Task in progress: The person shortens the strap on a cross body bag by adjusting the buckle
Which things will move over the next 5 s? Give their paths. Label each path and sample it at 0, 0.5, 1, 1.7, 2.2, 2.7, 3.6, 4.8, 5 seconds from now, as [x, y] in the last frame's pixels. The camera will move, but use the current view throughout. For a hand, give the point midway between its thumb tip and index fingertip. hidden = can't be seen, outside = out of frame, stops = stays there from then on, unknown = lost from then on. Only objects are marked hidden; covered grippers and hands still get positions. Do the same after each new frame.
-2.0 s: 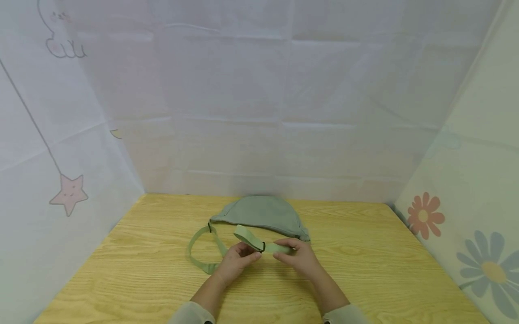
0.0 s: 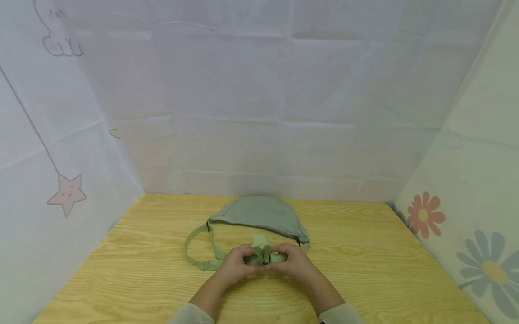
left hand: [271, 265] [265, 260] [263, 259] [259, 259] [251, 259] [242, 258] [238, 259] [213, 256] [211, 256]

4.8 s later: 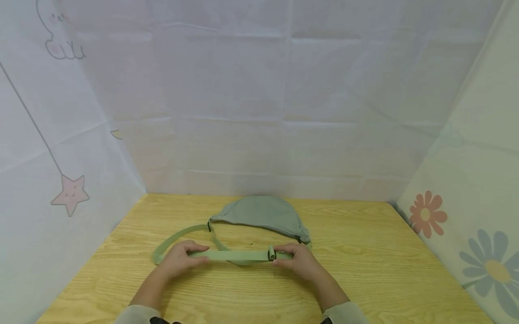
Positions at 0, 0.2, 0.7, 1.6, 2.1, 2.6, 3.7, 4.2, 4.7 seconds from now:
left hand: [213, 255] [211, 255] [208, 255] [232, 255] [257, 257] [273, 260] [268, 254] stops
right hand: [278, 257] [278, 258] [278, 257] [277, 256] [276, 257] [276, 257] [288, 256] stops

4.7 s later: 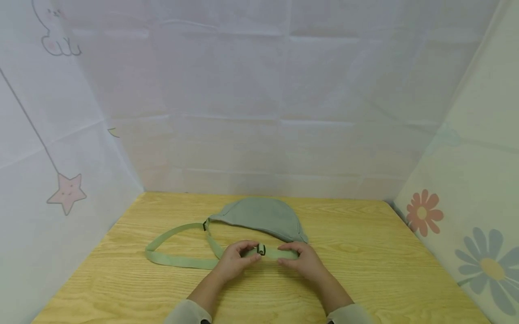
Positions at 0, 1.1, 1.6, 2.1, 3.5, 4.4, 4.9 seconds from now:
left hand: [266, 251] [272, 254] [276, 258] [274, 256] [281, 259] [286, 258] [285, 258]
right hand: [282, 256] [281, 255] [277, 259] [291, 261] [288, 261] [292, 264] [291, 259]

